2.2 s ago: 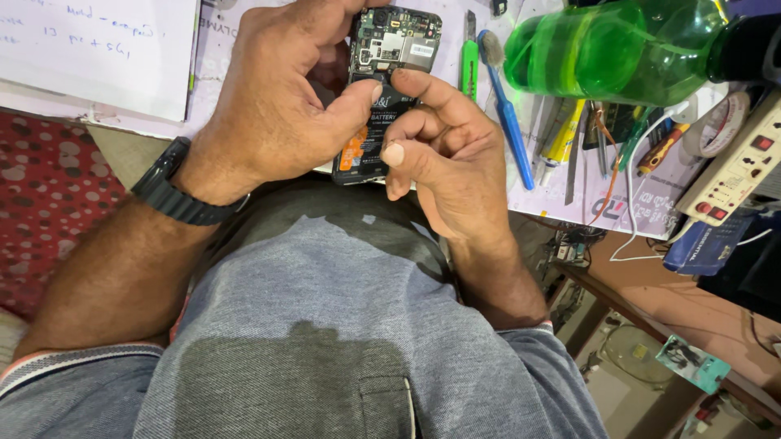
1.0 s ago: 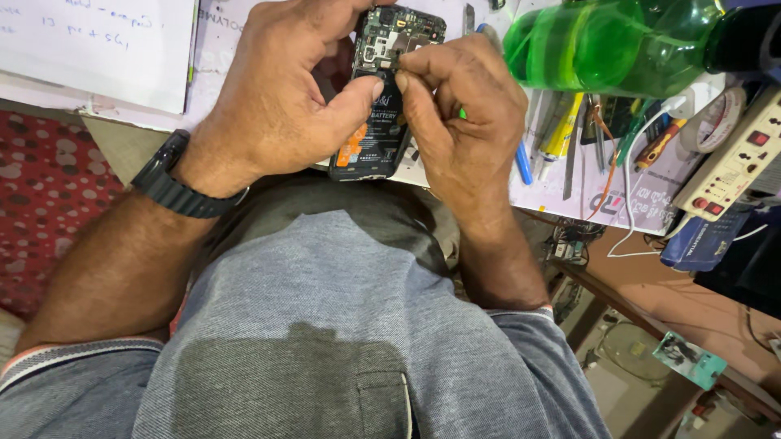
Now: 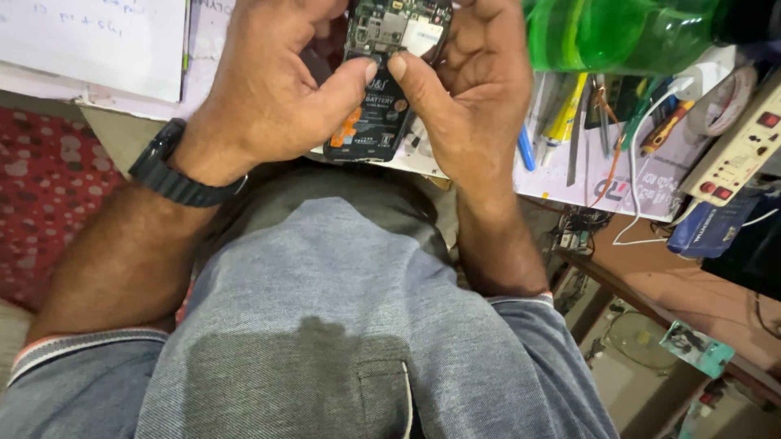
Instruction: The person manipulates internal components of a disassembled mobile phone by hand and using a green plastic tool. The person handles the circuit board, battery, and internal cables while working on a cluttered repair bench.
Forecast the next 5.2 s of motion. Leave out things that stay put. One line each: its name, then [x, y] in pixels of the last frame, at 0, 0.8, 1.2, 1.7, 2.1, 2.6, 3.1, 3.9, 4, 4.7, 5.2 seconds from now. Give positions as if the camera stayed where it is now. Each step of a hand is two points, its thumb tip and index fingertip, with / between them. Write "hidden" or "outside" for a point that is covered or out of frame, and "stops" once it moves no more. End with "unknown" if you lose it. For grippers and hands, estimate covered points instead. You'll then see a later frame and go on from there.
opened smartphone with exposed board and battery: [381, 76] [385, 89] [380, 94] [373, 93] [377, 92] [380, 95] [377, 92] [377, 92] [380, 90] [380, 74] [378, 73]
left hand: [366, 68]/[372, 22] [362, 76]/[381, 2] [362, 76]/[383, 3] [366, 63]/[369, 34] [367, 61]/[370, 37] [370, 65]/[370, 44] [366, 68]/[367, 36] [368, 78]/[373, 14] [367, 76]/[371, 20] [368, 75]/outside [371, 73]/[373, 9]
right hand: [393, 60]/outside [400, 67]/[414, 16] [397, 70]/[411, 33] [387, 67]/[402, 38] [400, 68]/[405, 13] [397, 67]/[409, 17] [396, 77]/[408, 44] [394, 76]/[411, 37] [398, 76]/[412, 34] [396, 73]/[408, 44] [397, 70]/[413, 61]

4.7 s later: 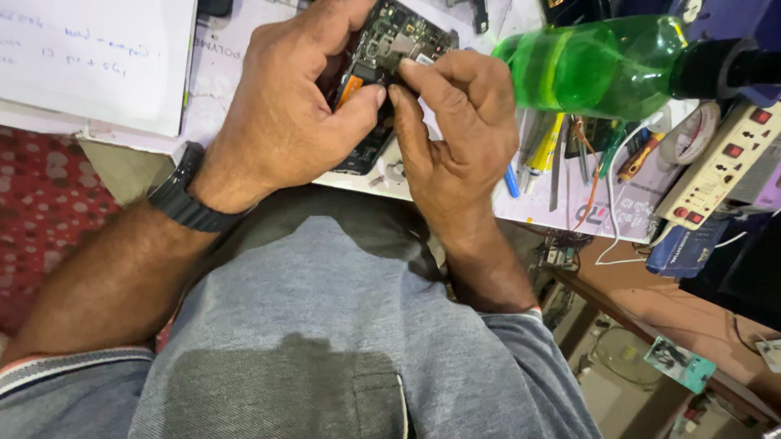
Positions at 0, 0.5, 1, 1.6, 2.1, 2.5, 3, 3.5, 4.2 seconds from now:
opened smartphone with exposed board and battery: [382, 88] [380, 87] [388, 86] [390, 84] [391, 89] [397, 94] [389, 84] stops
left hand: [370, 89]/[376, 20] [373, 88]/[376, 28] [376, 89]/[379, 26] [376, 95]/[380, 26] [379, 96]/[380, 34] [378, 102]/[381, 37] [371, 89]/[382, 4] [376, 89]/[382, 10] [377, 91]/[386, 18]
right hand: [396, 88]/[409, 61] [397, 84]/[413, 76] [397, 98]/[432, 76] [407, 84]/[417, 71] [413, 89]/[426, 81] [415, 97]/[487, 54] [407, 91]/[429, 56] [402, 77]/[415, 68] [402, 82]/[415, 73]

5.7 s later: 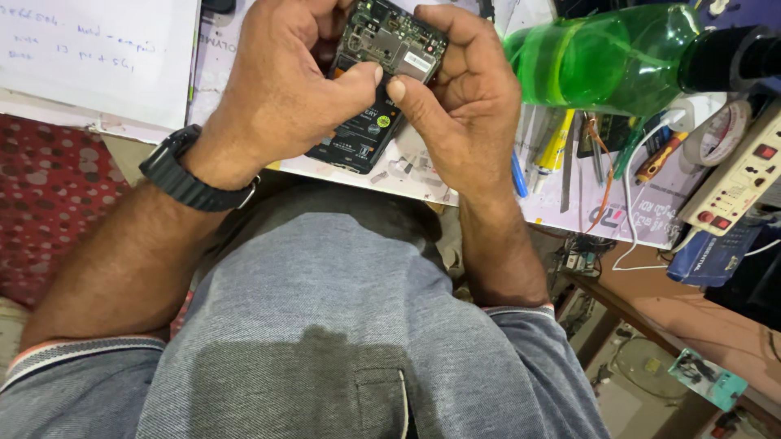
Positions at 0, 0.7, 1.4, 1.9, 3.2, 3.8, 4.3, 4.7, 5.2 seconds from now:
left hand: [380, 68]/[377, 40] [380, 70]/[368, 49] [383, 75]/[371, 44] [383, 75]/[374, 36] [373, 82]/[376, 50] stops
right hand: [391, 83]/[426, 22] [400, 77]/[424, 20] [397, 74]/[422, 26] [399, 70]/[419, 31] [400, 73]/[421, 31] [401, 78]/[409, 19] [400, 77]/[413, 27] [401, 83]/[413, 24] [396, 77]/[411, 31]

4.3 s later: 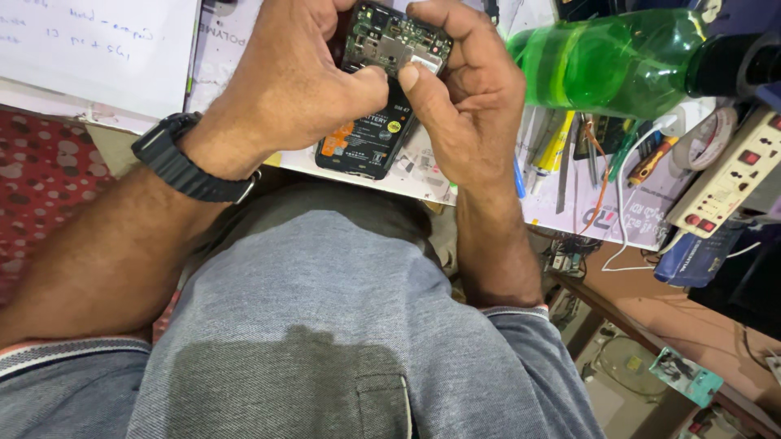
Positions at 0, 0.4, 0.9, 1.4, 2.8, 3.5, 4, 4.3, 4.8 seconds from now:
left hand: [382, 75]/[397, 38] [380, 77]/[385, 44] [385, 75]/[393, 39] [380, 73]/[393, 44] [382, 75]/[398, 32] [384, 72]/[394, 36] [374, 76]/[373, 47] [377, 73]/[372, 47] [376, 74]/[386, 43]

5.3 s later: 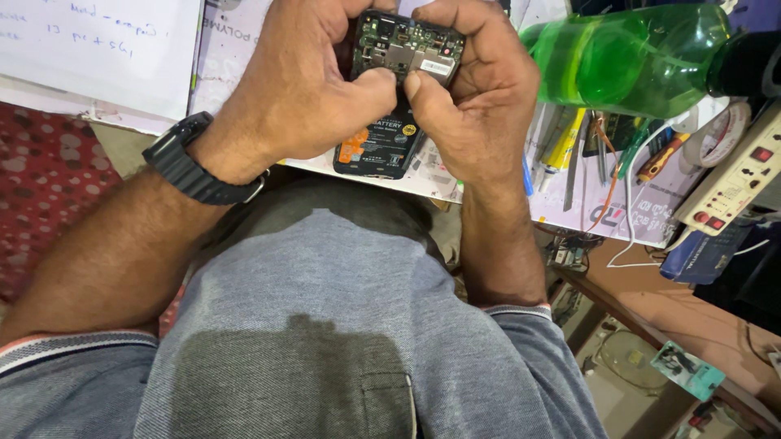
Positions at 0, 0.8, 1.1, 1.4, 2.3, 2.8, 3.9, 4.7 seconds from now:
opened smartphone with exposed board and battery: [394, 94] [395, 93] [393, 93] [398, 87] [401, 87] [393, 75] [386, 85] [389, 80]
left hand: [388, 75]/[384, 46] [391, 77]/[380, 40] [391, 77]/[391, 43] [391, 72]/[409, 34] [389, 71]/[398, 39] [375, 44]/[376, 7] [384, 50]/[376, 12] [377, 27]/outside
right hand: [411, 74]/[429, 23] [414, 73]/[431, 22] [411, 72]/[427, 20] [413, 66]/[432, 15] [418, 62]/[442, 7] [420, 86]/[422, 25] [409, 90]/[417, 17] [404, 71]/outside

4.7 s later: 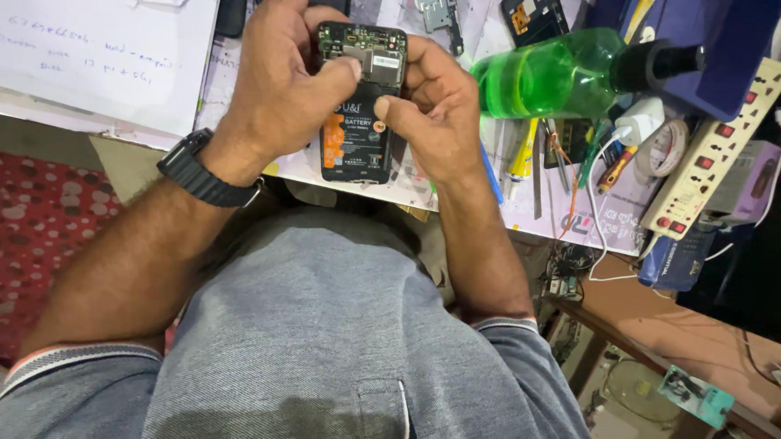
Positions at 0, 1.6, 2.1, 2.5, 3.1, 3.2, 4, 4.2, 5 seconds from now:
opened smartphone with exposed board and battery: [360, 104] [339, 104] [347, 92] [354, 82] [355, 84] [356, 83] [351, 83] [349, 82] [349, 89]
right hand: [370, 93]/[365, 24] [360, 83]/[358, 66] unknown

